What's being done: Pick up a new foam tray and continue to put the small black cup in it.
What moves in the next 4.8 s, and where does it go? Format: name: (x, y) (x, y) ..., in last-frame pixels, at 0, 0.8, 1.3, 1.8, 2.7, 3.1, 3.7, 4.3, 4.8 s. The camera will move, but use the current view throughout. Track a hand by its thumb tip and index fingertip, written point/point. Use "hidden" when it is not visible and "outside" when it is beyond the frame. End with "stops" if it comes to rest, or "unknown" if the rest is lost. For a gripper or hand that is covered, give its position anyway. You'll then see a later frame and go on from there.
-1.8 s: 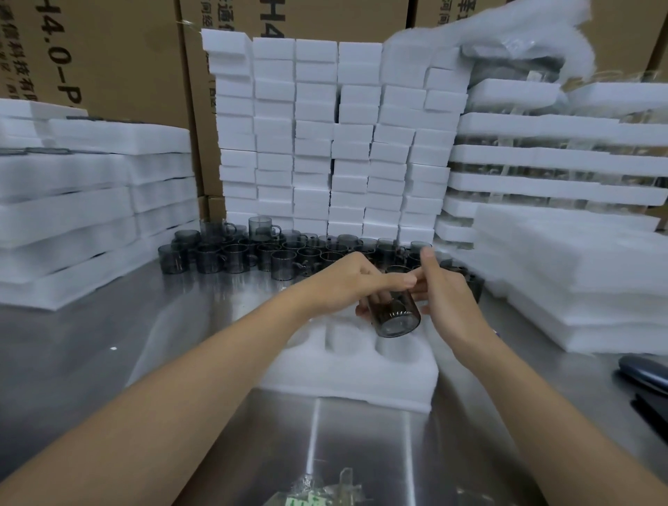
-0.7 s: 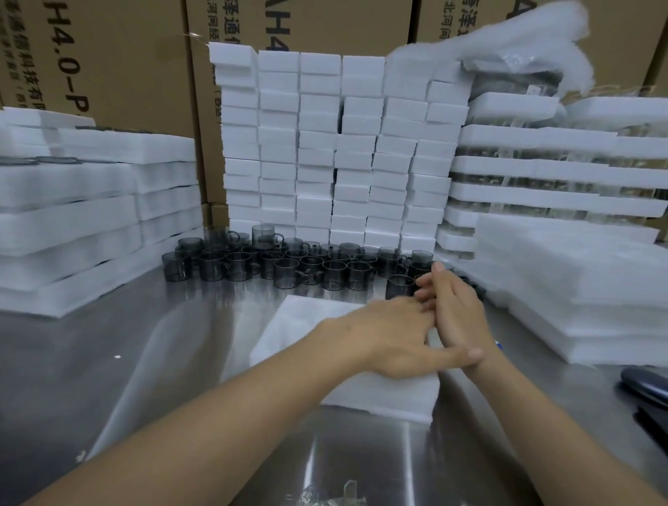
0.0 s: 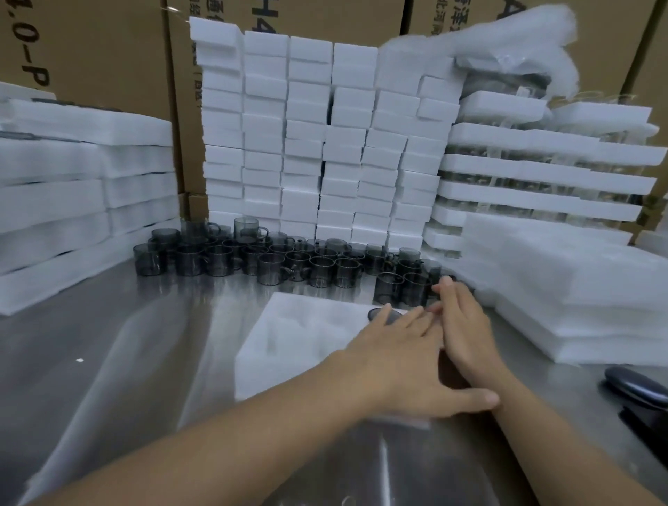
small black glass cup: hidden (452, 300) (433, 248) (343, 218) (317, 250) (319, 236) (309, 236) (315, 246) (318, 251)
left hand: (496, 385)/(446, 306) (365, 328)/(357, 319) (355, 316)/(354, 281) (336, 269)/(316, 216) (336, 273)/(312, 221) (335, 265)/(303, 197) (328, 259)/(305, 201) (329, 275)/(315, 212) (337, 274)/(319, 216)
right hand: (446, 277)/(431, 298) (442, 312)/(460, 296) (425, 257)/(439, 253) (338, 254)/(375, 195) (300, 274)/(323, 221) (348, 229)/(320, 236) (336, 236)/(300, 253) (336, 233)/(303, 247) (344, 238)/(302, 263)

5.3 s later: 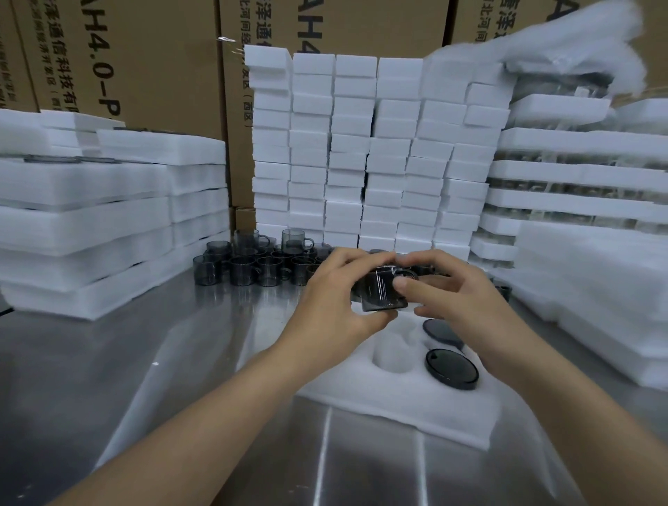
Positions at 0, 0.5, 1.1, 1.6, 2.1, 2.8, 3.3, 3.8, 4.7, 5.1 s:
small black glass cup: (383, 288) (403, 306) (395, 313) (391, 319) stops
small black glass cup: hidden hidden hidden hidden hidden (461, 298) (461, 298) (464, 291) (362, 247) (370, 235)
left hand: (388, 313)/(390, 253) (375, 306)/(373, 248) (366, 316)/(364, 289) (365, 317)/(363, 291) (366, 317)/(363, 291) (366, 317)/(364, 293) (366, 317)/(368, 296) (366, 315)/(369, 288) (371, 273)/(362, 237) (376, 250)/(353, 229)
right hand: (396, 280)/(396, 264) (406, 309)/(418, 296) (391, 318)/(410, 309) (400, 304)/(386, 293) (396, 304)/(392, 279) (449, 295)/(443, 306) (448, 313)/(448, 290) (451, 299)/(472, 294) (373, 277)/(384, 220) (400, 236)/(365, 258)

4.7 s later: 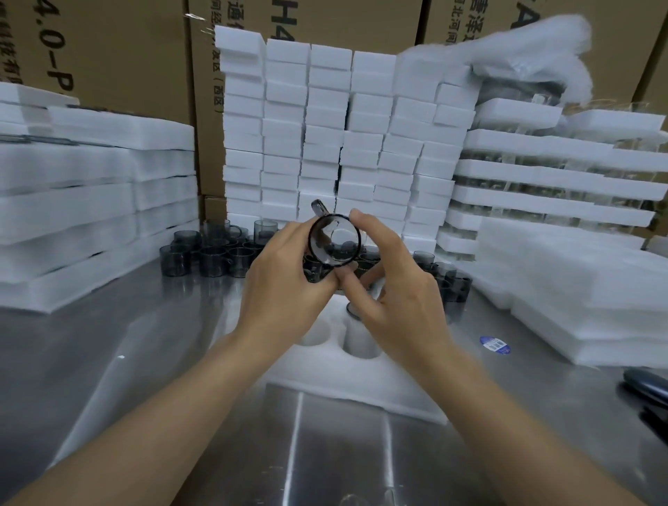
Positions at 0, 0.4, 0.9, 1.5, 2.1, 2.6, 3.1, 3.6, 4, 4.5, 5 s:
small black glass cup: (335, 240) (343, 228) (341, 232) (354, 233) (344, 238) (339, 236) (339, 235) (344, 237) (331, 251) (332, 275) (314, 297)
left hand: (343, 265)/(335, 230) (349, 243)/(327, 222) (350, 250)/(322, 208) (318, 225)/(335, 229) (320, 225)/(342, 227) (317, 214)/(339, 225) (318, 210)/(347, 232) (317, 210)/(338, 221) (324, 218)/(336, 242) (334, 241)/(338, 258) (320, 268)/(327, 270)
right hand: (345, 269)/(356, 215) (371, 230)/(338, 250) (365, 230)/(320, 265) (361, 246)/(356, 240) (357, 245)/(340, 250) (355, 246)/(325, 254) (346, 244)/(328, 248) (356, 235)/(331, 260) (346, 243)/(331, 265) (329, 269)/(340, 279) (328, 275)/(335, 300)

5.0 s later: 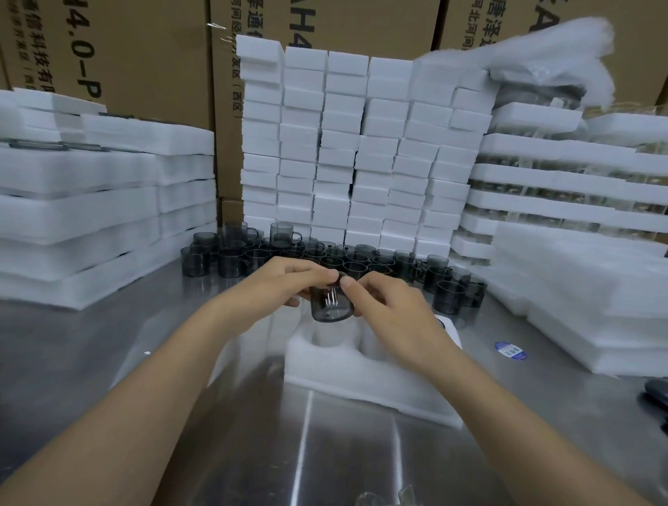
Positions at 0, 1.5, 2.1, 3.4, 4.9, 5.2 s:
small black glass cup: (332, 299) hidden hidden (329, 332) stops
small black glass cup: (449, 297) (449, 297) (440, 270) (368, 231) (363, 232) (358, 242)
left hand: (338, 271)/(344, 273) (395, 346)/(383, 301) (385, 333)/(381, 308) (361, 264)/(348, 203) (340, 217)/(357, 228) (344, 217)/(362, 237)
right hand: (346, 278)/(352, 303) (439, 321)/(453, 285) (436, 268)/(449, 270) (365, 261)/(384, 202) (373, 243)/(373, 246) (385, 235)/(345, 266)

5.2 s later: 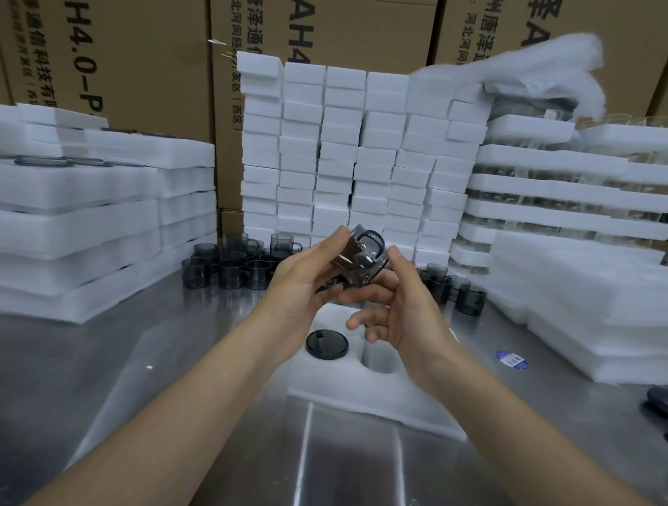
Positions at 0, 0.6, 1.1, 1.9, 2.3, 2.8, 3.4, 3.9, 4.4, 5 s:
small black glass cup: (360, 256) (351, 265) (365, 295) (380, 345) (378, 345) (380, 348) (380, 357) (387, 339) stops
left hand: (345, 231)/(364, 249) (344, 232)/(357, 252) (379, 265)/(363, 278) (356, 299)/(362, 303) (360, 303)/(364, 305) (369, 310)/(373, 313) (368, 324)/(387, 327) (422, 354)/(399, 316) (440, 381)/(412, 315) (422, 326)/(399, 316)
right hand: (386, 248)/(346, 278) (378, 252)/(356, 270) (358, 293)/(364, 276) (364, 343)/(371, 323) (361, 358)/(368, 324) (364, 365)/(376, 332) (371, 366)/(373, 350) (461, 311)/(459, 324) (473, 319)/(474, 288) (464, 306)/(467, 283)

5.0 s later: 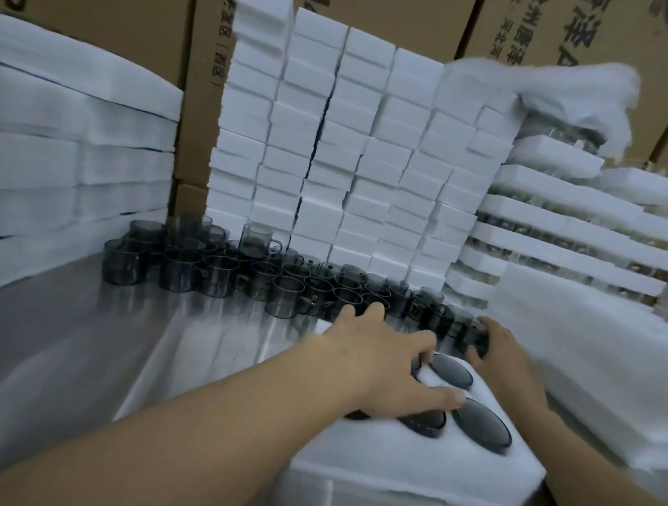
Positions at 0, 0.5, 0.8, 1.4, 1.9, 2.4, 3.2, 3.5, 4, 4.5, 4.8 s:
small black glass cup: (474, 339) (475, 340) (488, 357) (470, 289) (415, 277) (425, 245) (443, 262) (479, 274) (466, 272) (455, 277) (449, 279)
left hand: (466, 395)/(420, 366) (462, 381)/(427, 357) (452, 378)/(432, 352) (427, 341)/(423, 266) (429, 305)/(394, 247) (418, 225)/(436, 270) (460, 266)/(446, 273) (474, 272)/(472, 289) (440, 245)/(445, 257) (448, 236)/(452, 265) (450, 232)/(445, 273)
right hand: (470, 347)/(475, 319) (467, 348)/(472, 317) (477, 362)/(482, 333) (473, 323)/(468, 290) (428, 347)/(462, 277) (430, 353)/(465, 265) (447, 331)/(476, 272) (464, 323)/(528, 264) (501, 285)/(463, 283) (480, 288)/(433, 303) (459, 302)/(441, 287)

